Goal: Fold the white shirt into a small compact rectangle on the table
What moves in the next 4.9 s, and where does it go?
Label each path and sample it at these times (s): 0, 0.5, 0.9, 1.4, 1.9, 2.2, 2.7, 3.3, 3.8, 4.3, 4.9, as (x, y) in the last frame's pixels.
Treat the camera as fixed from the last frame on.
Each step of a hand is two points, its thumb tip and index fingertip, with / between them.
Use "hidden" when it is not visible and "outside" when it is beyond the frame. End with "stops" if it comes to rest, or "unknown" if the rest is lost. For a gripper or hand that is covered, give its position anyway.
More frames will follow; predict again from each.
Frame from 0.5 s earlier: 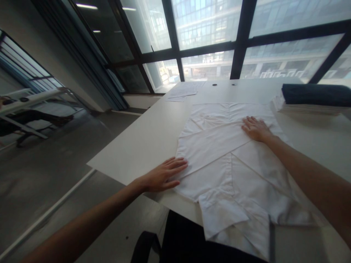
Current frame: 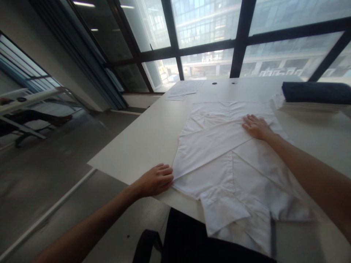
white shirt: (232, 155) (230, 154) (228, 154) (227, 154) (227, 154) (226, 154) (225, 154) (220, 149) (216, 151) (217, 147) (223, 151)
left hand: (173, 182)/(167, 187) (217, 139)/(219, 133) unknown
right hand: (243, 124)/(243, 118) (243, 124)/(242, 117) (243, 124)/(242, 117) (234, 126)/(235, 117) (239, 138)/(236, 129) unknown

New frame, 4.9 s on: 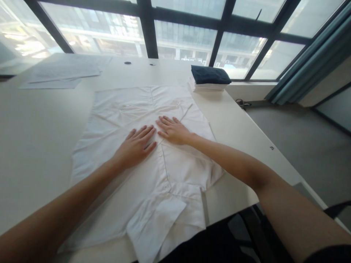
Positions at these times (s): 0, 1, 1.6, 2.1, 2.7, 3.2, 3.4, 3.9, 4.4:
right hand: (158, 132)/(155, 122) (178, 134)/(174, 123) (193, 126)/(192, 117) (180, 134)/(181, 122) (177, 140)/(171, 127) (199, 118)/(203, 111) (191, 123)/(191, 112) (204, 118)/(203, 117) (207, 116)/(208, 123)

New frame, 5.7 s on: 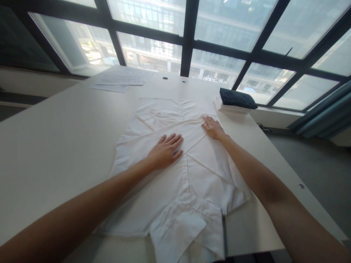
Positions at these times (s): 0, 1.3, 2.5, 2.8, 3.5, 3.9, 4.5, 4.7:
left hand: (182, 151)/(184, 139) (183, 151)/(185, 139) (182, 151)/(184, 139) (182, 151)/(184, 139) (145, 151)/(143, 137) (127, 150)/(128, 141) (120, 145)/(122, 140) (119, 144)/(122, 137)
right hand: (203, 124)/(203, 117) (194, 124)/(196, 117) (205, 121)/(206, 118) (205, 122)/(206, 118) (205, 123)/(205, 119) stops

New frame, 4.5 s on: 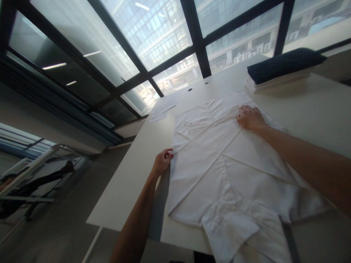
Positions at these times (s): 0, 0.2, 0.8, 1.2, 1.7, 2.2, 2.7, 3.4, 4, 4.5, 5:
left hand: (173, 154)/(173, 150) (172, 154)/(172, 148) (195, 146)/(196, 147) (172, 142)/(174, 142) (173, 141)/(172, 134) (180, 141)/(179, 135) (184, 142)/(182, 133) (186, 141)/(184, 132) (199, 147)/(199, 138) (202, 149)/(203, 139) (203, 149)/(203, 138)
right hand: (237, 114)/(237, 110) (237, 114)/(237, 110) (237, 114)/(237, 110) (238, 114)/(238, 110) (238, 114)/(239, 110) (238, 114)/(239, 110) (238, 114)/(239, 110) (238, 114)/(239, 110) (238, 114)/(238, 110) (238, 114)/(236, 105) (201, 142)/(197, 133)

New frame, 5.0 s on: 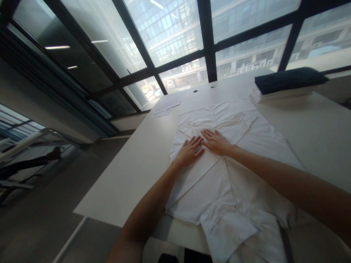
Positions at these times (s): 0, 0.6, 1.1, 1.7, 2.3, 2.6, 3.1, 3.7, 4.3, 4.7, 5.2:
white shirt: (224, 157) (222, 156) (222, 155) (221, 153) (219, 152) (221, 153) (222, 153) (224, 158) (224, 156) (223, 153) (223, 151)
left hand: (203, 150)/(204, 139) (202, 149)/(203, 139) (195, 164)/(198, 152) (189, 171)/(192, 159) (189, 168)/(191, 157) (193, 174)/(195, 160) (196, 179)/(199, 164) (206, 219)/(225, 202) (211, 208)/(217, 202) (207, 193)/(205, 185) (206, 187)/(206, 173)
right hand: (202, 142)/(199, 133) (238, 126)/(234, 118) (261, 160)/(253, 148) (258, 162)/(252, 149) (257, 158)/(252, 146) (257, 158)/(252, 146) (258, 158)/(252, 147) (279, 205)/(249, 195) (264, 205)/(254, 200) (256, 187)/(256, 184) (258, 188)/(248, 180)

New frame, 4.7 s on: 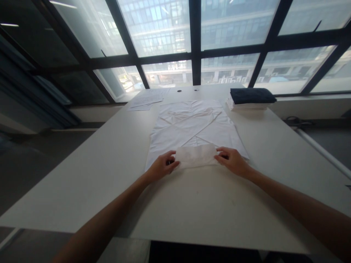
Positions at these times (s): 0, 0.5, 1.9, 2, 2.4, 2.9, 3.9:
left hand: (180, 163)/(179, 160) (180, 160)/(181, 152) (200, 171)/(200, 153) unknown
right hand: (215, 157)/(215, 157) (216, 159)/(211, 155) (204, 173)/(204, 156) (205, 171)/(205, 156) (210, 160)/(207, 156) (202, 174)/(196, 156) (202, 174)/(197, 157)

